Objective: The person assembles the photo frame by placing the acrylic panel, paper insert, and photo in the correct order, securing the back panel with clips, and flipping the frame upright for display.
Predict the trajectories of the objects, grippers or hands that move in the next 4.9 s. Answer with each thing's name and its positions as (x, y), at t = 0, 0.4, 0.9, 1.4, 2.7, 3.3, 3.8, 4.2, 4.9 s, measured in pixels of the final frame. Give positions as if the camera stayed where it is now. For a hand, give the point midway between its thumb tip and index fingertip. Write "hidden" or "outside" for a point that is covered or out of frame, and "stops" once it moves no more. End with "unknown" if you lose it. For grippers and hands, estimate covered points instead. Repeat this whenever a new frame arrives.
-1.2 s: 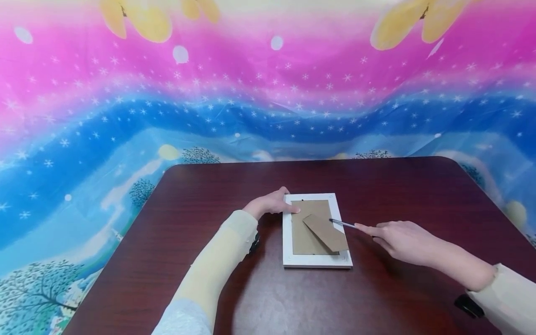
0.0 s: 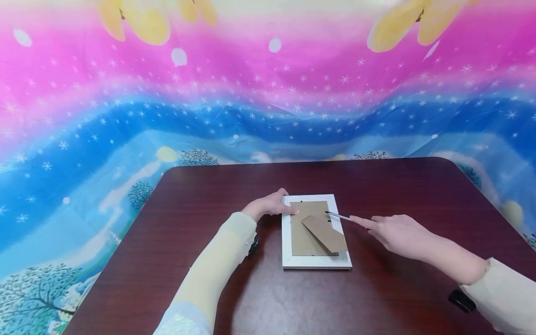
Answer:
black and yellow screwdriver: (357, 221) (354, 212) (341, 199) (332, 198) (329, 203) (329, 204) (329, 208) (331, 208) (336, 202)
right hand: (363, 227) (360, 216) (346, 204) (337, 201) (334, 208) (335, 209) (337, 213) (337, 213) (342, 209)

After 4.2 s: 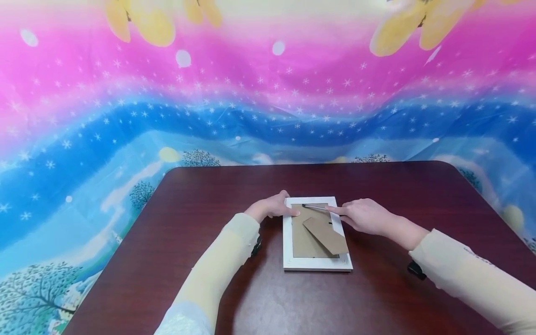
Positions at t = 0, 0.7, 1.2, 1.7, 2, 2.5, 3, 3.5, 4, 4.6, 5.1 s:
black and yellow screwdriver: (332, 210) (337, 204) (342, 206) (342, 207) (336, 216) (325, 222) stops
right hand: (338, 215) (343, 211) (348, 210) (349, 212) (342, 221) (328, 227) (327, 225) (328, 225) (330, 225) stops

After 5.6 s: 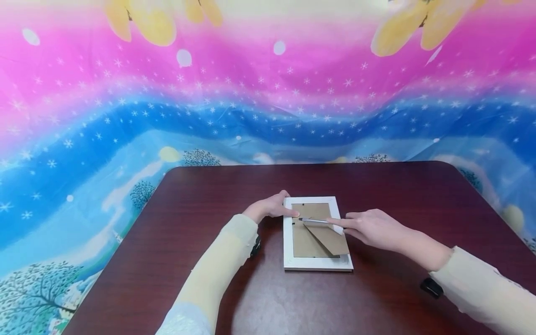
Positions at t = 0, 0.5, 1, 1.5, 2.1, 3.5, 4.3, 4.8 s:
black and yellow screwdriver: (332, 222) (345, 223) (353, 234) (352, 250) (352, 252) (351, 252) (349, 250) (364, 219)
right hand: (339, 229) (351, 229) (361, 239) (360, 253) (358, 257) (359, 256) (354, 253) (365, 222)

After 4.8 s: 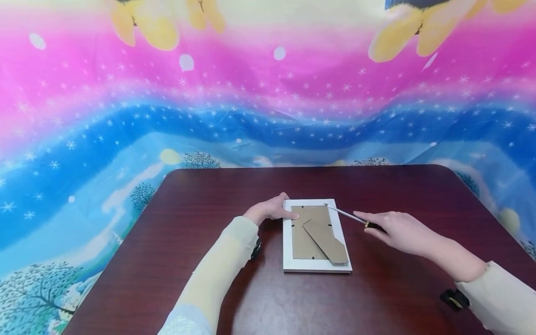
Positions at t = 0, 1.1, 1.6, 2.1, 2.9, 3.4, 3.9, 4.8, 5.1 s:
black and yellow screwdriver: (363, 221) (391, 222) (393, 225) stops
left hand: (295, 210) (296, 209) (296, 210) (296, 210) (296, 209) (295, 208) (284, 216) (291, 234) (293, 236)
right hand: (364, 224) (387, 220) (388, 223) (387, 224) (387, 211) (375, 208) (355, 219) (337, 222) (332, 224)

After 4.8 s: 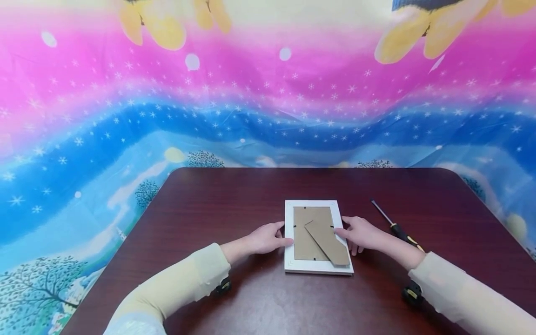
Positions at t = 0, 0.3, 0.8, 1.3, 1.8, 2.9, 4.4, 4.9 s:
white photo frame: (316, 235) (316, 235) (315, 234) (317, 231) (318, 229) (313, 220) (305, 213) (306, 214)
left hand: (293, 234) (295, 237) (294, 233) (296, 229) (301, 237) (302, 225) (315, 228) (315, 227)
right hand: (340, 224) (334, 226) (335, 228) (337, 225) (340, 224) (340, 211) (311, 183) (317, 183)

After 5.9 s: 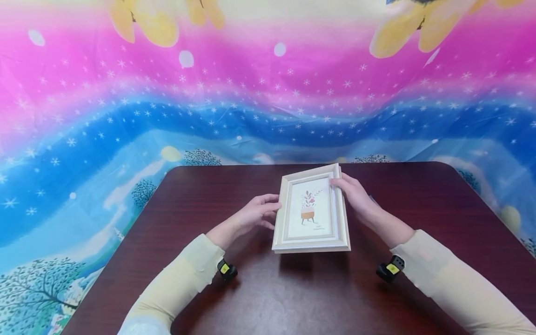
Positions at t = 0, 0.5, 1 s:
white photo frame: (311, 209) (311, 212) (314, 221)
right hand: (332, 178) (333, 192) (337, 201)

